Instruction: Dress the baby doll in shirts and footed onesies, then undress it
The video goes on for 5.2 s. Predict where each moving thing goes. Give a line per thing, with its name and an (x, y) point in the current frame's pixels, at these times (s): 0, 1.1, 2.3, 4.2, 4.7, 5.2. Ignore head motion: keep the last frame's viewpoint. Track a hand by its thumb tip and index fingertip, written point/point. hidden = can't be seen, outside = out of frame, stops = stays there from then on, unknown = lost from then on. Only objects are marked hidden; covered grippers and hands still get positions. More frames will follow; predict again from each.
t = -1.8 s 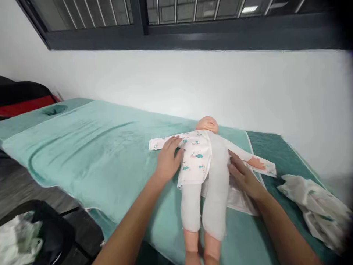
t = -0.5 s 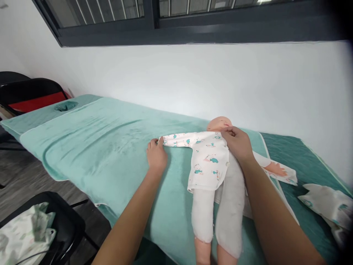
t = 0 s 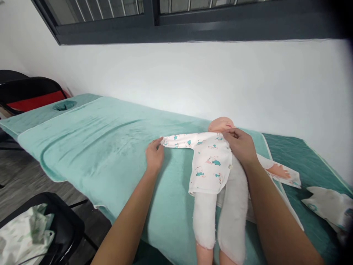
baby doll: (229, 182) (229, 182) (229, 182) (219, 183) stops
white printed baby shirt: (211, 160) (212, 159) (211, 159) (245, 185) (253, 178) (263, 169)
left hand: (161, 145)/(164, 138) (161, 143)/(162, 135) (161, 145)/(160, 139) (256, 151)/(263, 145) (250, 155)/(251, 153) (247, 156)/(249, 153)
right hand: (224, 135)/(223, 136) (225, 135)/(224, 135) (225, 134)/(224, 135) (258, 165)/(265, 169) unknown

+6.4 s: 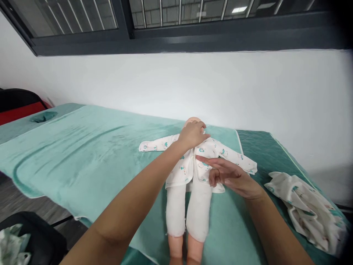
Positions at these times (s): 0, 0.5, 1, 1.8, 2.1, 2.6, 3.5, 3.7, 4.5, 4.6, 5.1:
white printed baby shirt: (200, 155) (194, 158) (194, 158) (194, 161) stops
left hand: (205, 134)/(206, 130) (170, 152)/(174, 147) (167, 193)/(169, 187) (162, 191)/(162, 194) (161, 189)/(161, 192) (168, 186)/(175, 177) (172, 185)/(173, 187) (170, 181)/(171, 186) (164, 174)/(165, 180) (163, 170)/(164, 173) (167, 173)/(171, 165)
right hand: (225, 182)/(209, 162) (226, 164)/(219, 156) (220, 193)/(224, 182) (224, 195)/(221, 181) (226, 197)/(218, 181) (222, 197)/(215, 180) (223, 199)/(214, 183) (221, 199)/(212, 184) (226, 196)/(225, 178) (228, 187)/(228, 171) (192, 143)/(193, 133)

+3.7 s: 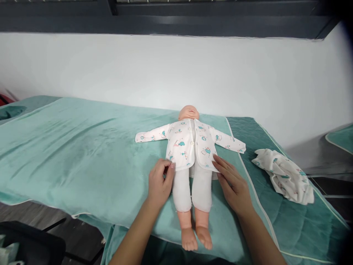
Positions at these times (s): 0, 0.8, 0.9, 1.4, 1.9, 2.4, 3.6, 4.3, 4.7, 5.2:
left hand: (173, 166)/(173, 170) (165, 160)/(167, 166) (163, 156)/(165, 160) (168, 159)/(170, 151) (168, 158)/(170, 152) (168, 158)/(170, 154) stops
right hand: (220, 175)/(212, 163) (223, 172)/(222, 157) (225, 164)/(224, 151) (190, 129)/(189, 120) (191, 138)/(188, 125) (224, 136)/(220, 138) (212, 147)/(210, 153) stops

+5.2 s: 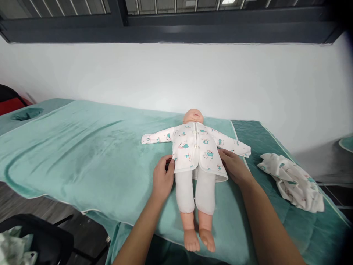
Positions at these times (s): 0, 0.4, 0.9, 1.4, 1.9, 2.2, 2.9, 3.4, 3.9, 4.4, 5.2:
baby doll: (196, 169) (196, 169) (196, 169) (196, 169) (196, 168) (197, 162) (197, 157) stops
white printed baby shirt: (196, 147) (196, 147) (196, 147) (196, 147) (197, 147) (200, 142) (200, 140) (199, 140) (200, 141) (199, 141) (198, 138)
left hand: (173, 160)/(176, 157) (173, 160)/(176, 157) (173, 160)/(176, 157) (172, 159)/(173, 156) (181, 144)/(178, 143) (187, 139)/(183, 135) (186, 137)/(183, 134) (170, 134)/(171, 134) (150, 135)/(154, 130) (147, 136)/(150, 127) (160, 134)/(162, 129)
right hand: (215, 151)/(213, 156) (215, 150)/(214, 156) (216, 150)/(213, 155) (218, 149)/(214, 151) (215, 147)/(213, 147) (218, 146)/(216, 143) (218, 145)/(216, 139) (223, 144)/(218, 142) (221, 146)/(220, 145) (221, 147)/(221, 145) (220, 151)/(218, 143)

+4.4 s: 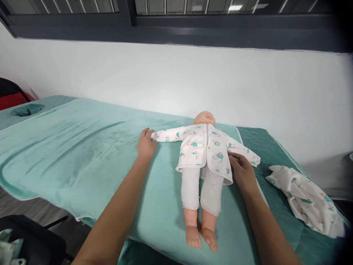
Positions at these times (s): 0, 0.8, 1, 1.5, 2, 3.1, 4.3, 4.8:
white printed baby shirt: (205, 148) (207, 147) (207, 147) (210, 145) (236, 162) (180, 167) stops
white printed baby pants: (306, 199) (306, 199) (306, 199) (306, 199) (306, 199) (268, 252) hidden hidden
left hand: (150, 139)/(154, 130) (165, 139)/(167, 134) (198, 166)/(198, 153) (190, 156)/(191, 155) (158, 156)/(157, 158) (209, 226)/(204, 196) unknown
right hand: (229, 156)/(228, 153) (230, 162)/(227, 152) (213, 176)/(216, 164) (216, 168)/(213, 165) (273, 182)/(269, 186) (297, 240)/(267, 213) unknown

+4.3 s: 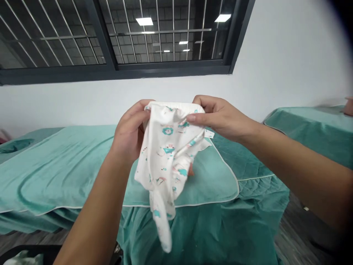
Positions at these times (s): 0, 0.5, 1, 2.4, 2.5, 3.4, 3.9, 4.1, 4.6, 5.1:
baby doll: (191, 171) (191, 171) (191, 171) (191, 171) (191, 171) (191, 171) (178, 134) (178, 133) (178, 130) (181, 132)
white printed baby pants: (168, 155) (189, 158) (183, 166) (184, 170) (186, 171) (190, 189) (190, 181) (191, 175) (190, 159) (193, 160)
left hand: (154, 112)/(158, 111) (195, 134)/(191, 133) (188, 135)/(189, 143) (183, 151)/(186, 148) (186, 157)/(190, 157) (189, 168)/(190, 168) (193, 164)/(192, 166) (194, 157)/(194, 158) (190, 139)/(189, 140) (190, 152)/(195, 142)
right hand: (187, 119)/(196, 117) (189, 118)/(193, 124) (195, 133)/(193, 135) (191, 147)/(184, 150) (195, 141)/(187, 141) (195, 169)/(193, 168) (200, 163)/(197, 162) (203, 157)/(200, 157) (199, 146)/(198, 146) (203, 146)/(201, 149)

